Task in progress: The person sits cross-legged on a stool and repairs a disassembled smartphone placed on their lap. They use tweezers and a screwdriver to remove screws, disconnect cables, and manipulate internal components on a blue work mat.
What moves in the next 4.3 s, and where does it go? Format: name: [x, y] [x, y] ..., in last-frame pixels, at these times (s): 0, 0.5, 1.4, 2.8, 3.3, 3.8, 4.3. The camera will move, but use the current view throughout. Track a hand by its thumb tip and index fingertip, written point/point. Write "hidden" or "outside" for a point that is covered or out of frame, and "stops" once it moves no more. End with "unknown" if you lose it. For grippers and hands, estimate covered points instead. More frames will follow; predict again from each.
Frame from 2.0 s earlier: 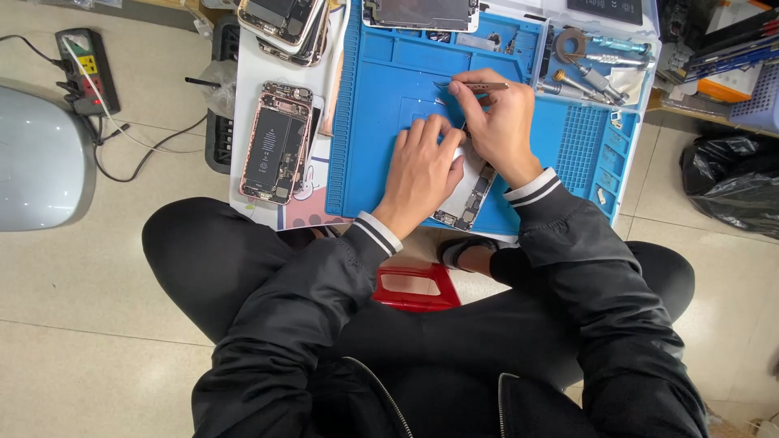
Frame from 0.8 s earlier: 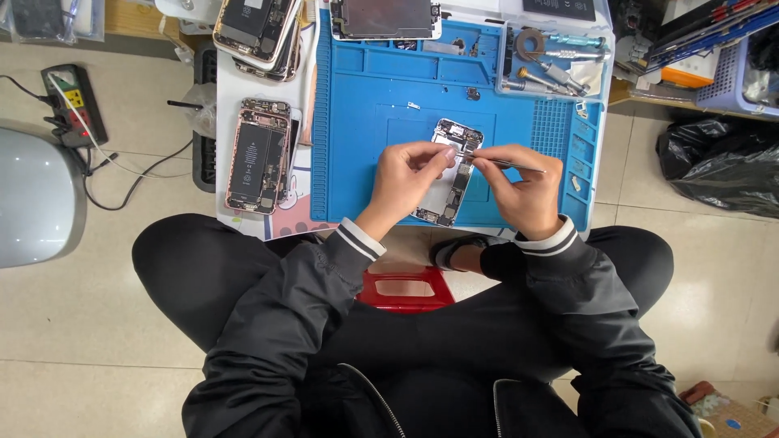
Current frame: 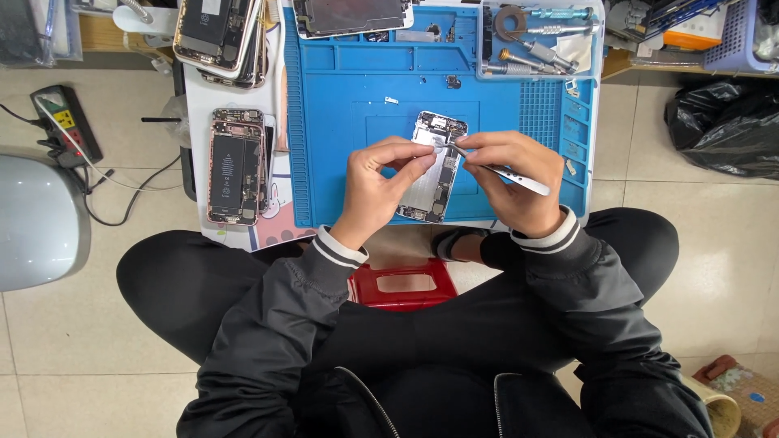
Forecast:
curved metal tweezers: [502, 172] [507, 160] [502, 152] [473, 125] stops
left hand: [434, 158]/[436, 148] [435, 162]/[437, 152] [439, 169]/[448, 165] [428, 154]/[423, 122] stops
right hand: [462, 156]/[462, 158] [463, 158]/[472, 158] [463, 159]/[468, 158] [452, 121]/[446, 119] stops

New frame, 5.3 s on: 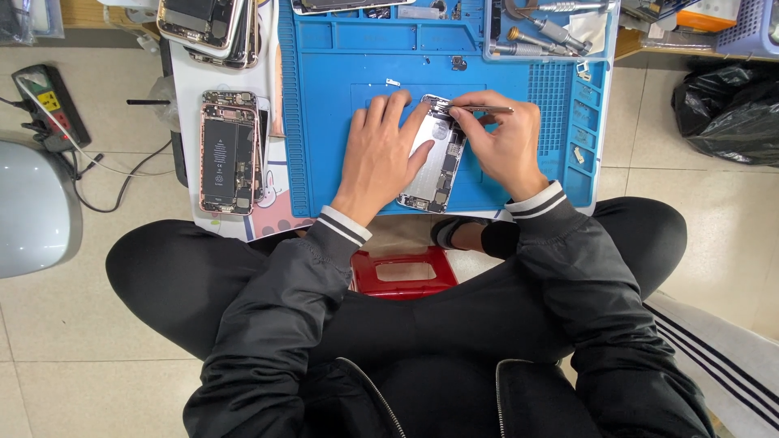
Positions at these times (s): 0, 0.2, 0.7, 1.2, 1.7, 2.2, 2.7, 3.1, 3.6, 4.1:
curved metal tweezers: [478, 108] [477, 109] [477, 110] [476, 109] [478, 108] [477, 110] [491, 103] [484, 114] [502, 150] [490, 160]
left hand: [432, 141]/[426, 108] [431, 141]/[426, 107] [432, 141]/[427, 108] [432, 141]/[427, 108] [432, 140]/[425, 108] [431, 141]/[426, 108] [428, 132]/[423, 108] [424, 126]/[427, 129] [425, 118]/[431, 118] [429, 119]/[431, 118]
right hand: [458, 106]/[454, 103] [458, 106]/[452, 103] [458, 107]/[451, 105] [455, 107]/[451, 104] [457, 105]/[452, 104] [456, 107]/[451, 104] [462, 106]/[463, 100] [454, 120]/[454, 111] [459, 131]/[458, 132] [464, 136]/[449, 143]

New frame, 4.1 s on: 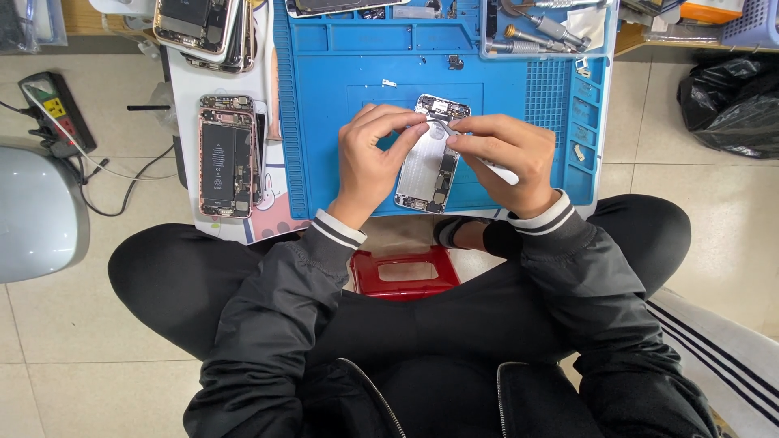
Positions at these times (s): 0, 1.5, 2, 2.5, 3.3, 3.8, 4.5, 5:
curved metal tweezers: [486, 159] [475, 110] [475, 111] [475, 110] [476, 111] [489, 103] [508, 123] [508, 123]
left hand: [424, 120]/[426, 118] [434, 142]/[425, 103] stops
right hand: [459, 136]/[444, 143] [453, 105]/[448, 102] [453, 107]/[446, 104] [451, 106]/[447, 103] [453, 106]/[448, 103] [463, 98]/[463, 97] [528, 108]/[507, 103] [559, 33]/[573, 23]

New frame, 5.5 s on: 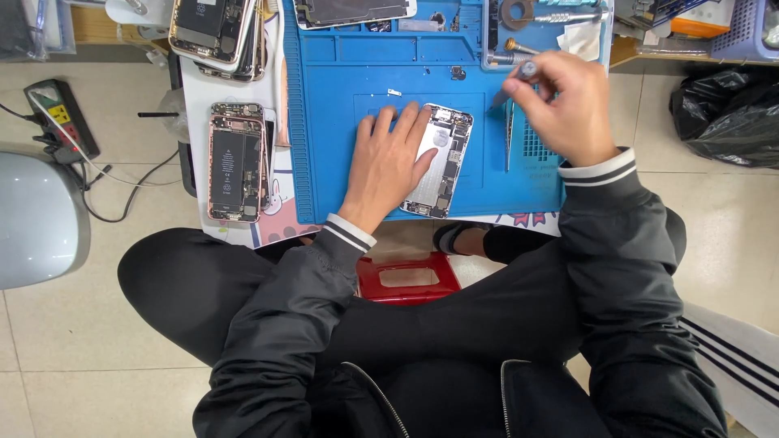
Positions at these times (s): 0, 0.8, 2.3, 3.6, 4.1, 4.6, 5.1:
thick silver precision screwdriver: [522, 77] [470, 86] [457, 98] hidden hidden hidden [544, 45]
right hand: [508, 79]/[515, 88] [453, 96]/[454, 88] [434, 95]/[441, 72] [438, 78]/[437, 75] [436, 80]/[434, 75] [445, 83]/[449, 70] [560, 37]/[557, 31]

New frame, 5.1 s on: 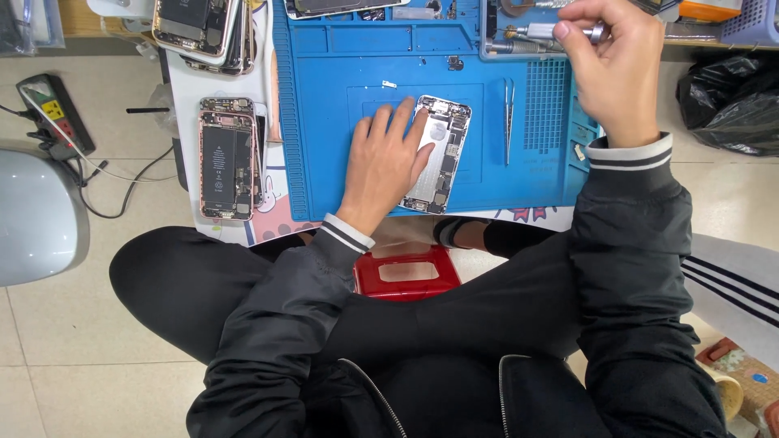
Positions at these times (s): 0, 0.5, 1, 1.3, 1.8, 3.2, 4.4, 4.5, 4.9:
opened silver phone chassis: [435, 156] [435, 156] [435, 156] [435, 156] [435, 156] [437, 156] [406, 156] [406, 158] [417, 151]
curved metal tweezers: [508, 122] [508, 122] [508, 122] [508, 122] [508, 122] [508, 122] [495, 126] [487, 129] [450, 139]
thick silver precision screwdriver: [545, 32] [568, 25] [566, 26] [565, 28] [564, 27] [562, 23] [556, 32] stops
left hand: [432, 143]/[424, 111] [432, 143]/[426, 113] [432, 144]/[426, 110] [433, 144]/[426, 108] [432, 144]/[425, 109] [425, 138]/[425, 110] [429, 178]/[426, 130] [429, 178]/[428, 131] [450, 172]/[423, 99]
right hand: [563, 22]/[559, 17] [586, 21]/[576, 9] [583, 23]/[573, 14] [583, 24]/[573, 17] [579, 24]/[571, 16] [575, 23]/[568, 15] [506, 114]/[481, 119] [498, 117]/[474, 124] [448, 124]/[439, 143]

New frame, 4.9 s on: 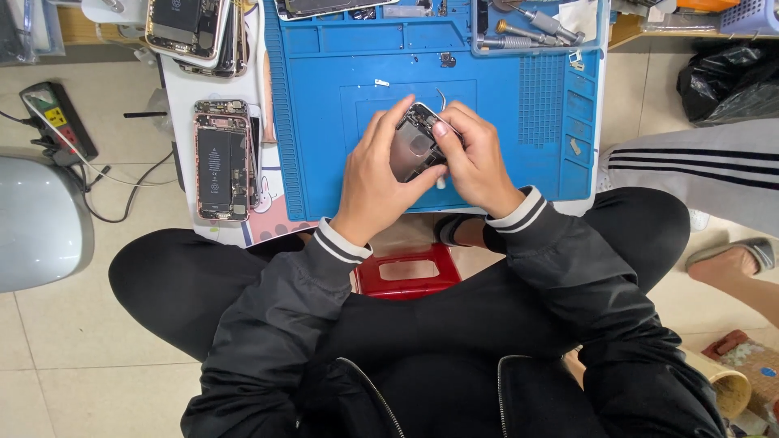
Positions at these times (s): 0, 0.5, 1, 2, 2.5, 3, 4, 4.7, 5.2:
opened silver phone chassis: [409, 148] [406, 186] [404, 190] [414, 188] [421, 187] [425, 192] [428, 198] [427, 190] [424, 192]
curved metal tweezers: [442, 136] [428, 124] [423, 129] [431, 124] [435, 120] [438, 122] [439, 123] [498, 111] [536, 90]
left hand: [442, 169]/[413, 97] [404, 145]/[414, 126] [404, 144]/[411, 142] [409, 143]/[417, 135] [417, 150]/[425, 127] [420, 154]/[431, 134] [422, 160]/[435, 140] [420, 150]/[425, 128] [416, 152]/[423, 130]
right hand: [439, 121]/[431, 140] [431, 134]/[440, 163] [429, 140]/[436, 168] [428, 135]/[439, 162] [429, 137]/[423, 151] [433, 144]/[425, 155] [432, 153]/[429, 160] [514, 91]/[495, 72] [509, 73]/[497, 69]

